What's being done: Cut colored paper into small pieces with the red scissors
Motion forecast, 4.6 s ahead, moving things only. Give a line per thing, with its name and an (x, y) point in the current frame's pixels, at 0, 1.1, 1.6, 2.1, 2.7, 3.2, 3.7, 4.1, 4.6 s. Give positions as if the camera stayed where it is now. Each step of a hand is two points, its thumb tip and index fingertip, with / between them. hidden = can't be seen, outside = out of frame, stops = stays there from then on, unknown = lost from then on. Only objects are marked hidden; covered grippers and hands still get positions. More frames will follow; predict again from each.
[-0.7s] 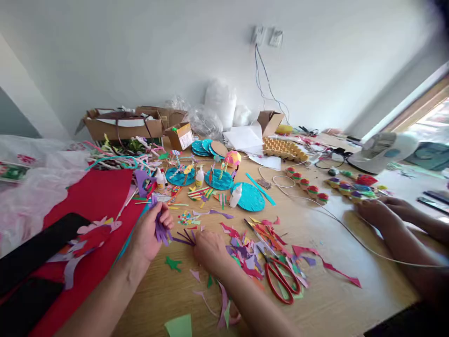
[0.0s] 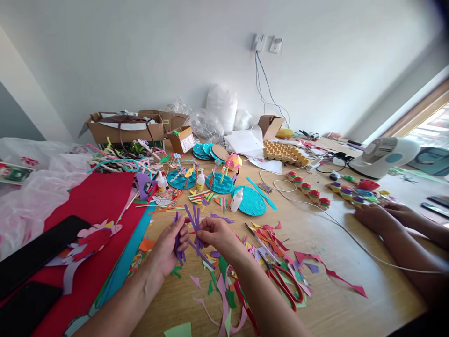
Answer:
bundle of purple paper strips: (178, 242) (165, 221) (157, 227) (157, 229) (179, 240) (176, 232) (178, 233) (175, 230) (178, 229)
left hand: (187, 216)/(187, 224) (169, 199)/(166, 205) (167, 202)/(163, 210) (169, 205)/(164, 213) (191, 217)/(188, 226) (188, 211)/(180, 222) (186, 210)/(185, 221) (184, 208)/(185, 215) (175, 205)/(185, 209)
right hand: (197, 233)/(198, 235) (203, 247)/(199, 247) (201, 250)/(197, 249) (198, 252)/(194, 252) (196, 227)/(194, 232) (190, 232)/(191, 237) (192, 231)/(191, 238) (191, 229)/(191, 235) (181, 230)/(181, 238)

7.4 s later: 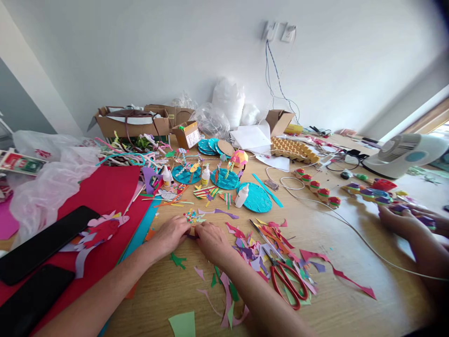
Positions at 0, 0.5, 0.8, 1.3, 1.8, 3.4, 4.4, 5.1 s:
bundle of purple paper strips: (192, 233) (192, 232) (193, 234) (194, 235) (195, 234) (196, 227) (188, 227) (169, 220)
left hand: (183, 233)/(188, 239) (186, 228)/(190, 235) (186, 232)/(194, 235) (188, 232)/(191, 238) (190, 234)/(193, 238) (184, 227)/(188, 230) (185, 227)/(191, 232) (167, 223)/(172, 228)
right hand: (201, 237)/(197, 237) (203, 232)/(198, 234) (203, 234)/(199, 236) (203, 235)/(200, 237) (203, 233)/(200, 235) (212, 241)/(207, 223) (192, 233)/(190, 228) (176, 223)/(176, 226)

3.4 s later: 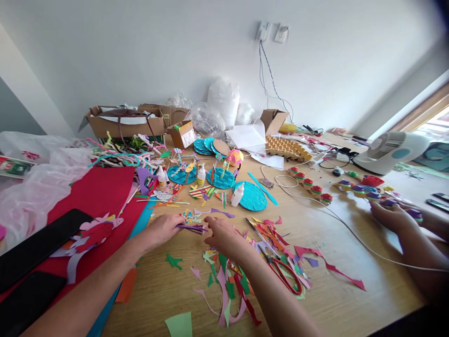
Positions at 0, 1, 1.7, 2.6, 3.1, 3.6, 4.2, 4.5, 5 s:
bundle of purple paper strips: (192, 227) (184, 227) (165, 221) (165, 205) (170, 206) stops
thin yellow stick: (175, 203) (175, 203) (175, 203) (175, 203) (175, 203) (173, 203) (169, 203) (164, 202) (166, 202)
left hand: (180, 227)/(184, 231) (181, 228)/(187, 232) (163, 224)/(168, 229) (160, 206)/(165, 204) (159, 206)/(163, 206) (160, 206)/(164, 205) (153, 196)/(158, 196) (154, 199)/(157, 203) (182, 211)/(184, 216)
right hand: (209, 241)/(204, 222) (188, 233)/(186, 229) (172, 224)/(173, 227) (172, 204)/(174, 199) (176, 197)/(176, 191) unknown

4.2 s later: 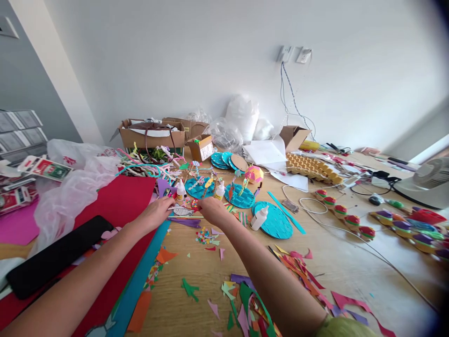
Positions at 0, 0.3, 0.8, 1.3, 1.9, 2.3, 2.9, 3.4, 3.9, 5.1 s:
small bunch of green paper strips: (190, 289) (190, 289) (190, 289) (190, 289) (193, 291) (192, 281) (192, 219) (198, 220) stops
left hand: (171, 210)/(175, 209) (172, 213)/(174, 218) (200, 230)/(202, 237) (185, 283)/(190, 286) (187, 280)/(187, 288) (184, 275)/(189, 284) (183, 217)/(184, 220) (186, 225)/(188, 231) (185, 277)/(189, 289) (182, 216)/(183, 222)
right hand: (198, 214)/(199, 208) (188, 219)/(189, 213) (222, 258)/(219, 256) (242, 317)/(239, 319) (244, 324)/(239, 327) (245, 324)/(241, 328) (246, 323)/(238, 322) (247, 322)/(240, 325) (247, 324)/(242, 329) (257, 314)/(253, 318)

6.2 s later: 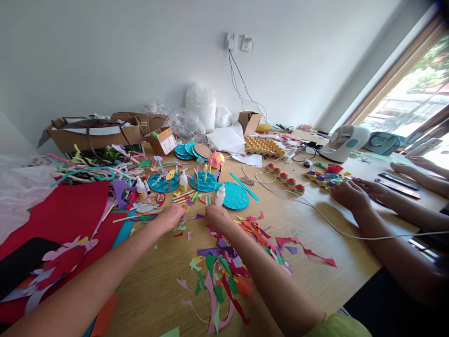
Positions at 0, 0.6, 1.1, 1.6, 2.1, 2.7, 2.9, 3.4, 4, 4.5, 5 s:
red-handled scissors: (260, 265) (260, 265) (260, 265) (260, 265) (260, 265) (263, 265) (270, 263) (203, 288) (151, 230) (196, 261) (240, 255)
light green paper piece: (172, 333) (172, 333) (172, 333) (172, 333) (172, 333) outside (183, 325) (186, 332) (192, 302) (207, 299) (209, 296)
left hand: (187, 219)/(189, 212) (180, 196)/(183, 197) (173, 210)/(175, 210) (174, 232)/(176, 234) (160, 326)/(190, 308) (175, 311)/(192, 319) (179, 300)/(187, 316) (200, 279)/(207, 274) (147, 224)/(158, 214) (196, 245)/(203, 241) (204, 306)/(216, 279)
right hand: (204, 220)/(205, 214) (198, 216)/(199, 210) (203, 215)/(203, 209) (253, 231)/(251, 236) (245, 252)/(244, 256) (271, 269)/(266, 264) (275, 265)/(272, 264) (201, 298)/(199, 301) outside/(193, 327) (210, 280)/(203, 266) (239, 255)/(240, 252)

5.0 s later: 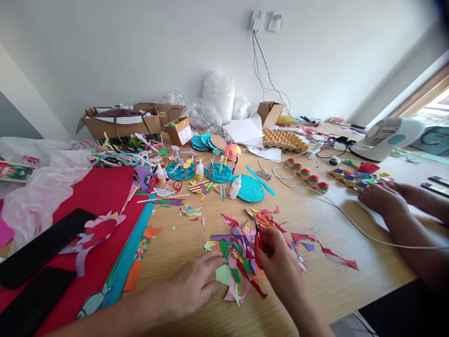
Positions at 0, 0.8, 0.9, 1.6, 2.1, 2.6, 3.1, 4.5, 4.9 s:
red-handled scissors: (257, 242) (231, 242) (232, 241) (257, 231) (255, 221) (238, 219) (234, 219) (241, 217) (230, 216)
light green paper piece: (223, 274) (236, 269) stops
orange paper scrap: (152, 232) (152, 232) (152, 232) (152, 232) (152, 232) (152, 232) (155, 231) hidden (157, 295)
left hand: (218, 282)/(230, 261) (210, 304)/(226, 273) (212, 304)/(227, 273) (213, 277)/(223, 268) (189, 231)/(194, 220) (189, 262)/(195, 260) (151, 233)/(159, 230) (164, 286)/(174, 289) (185, 260)/(186, 270)
right hand: (254, 243)/(254, 240) (236, 247)/(230, 243) (238, 246)/(233, 242) (259, 234)/(256, 233) (255, 223)/(255, 225) (242, 222)/(240, 222) (238, 222)/(239, 223) (243, 221)/(243, 222) (233, 218)/(232, 218)

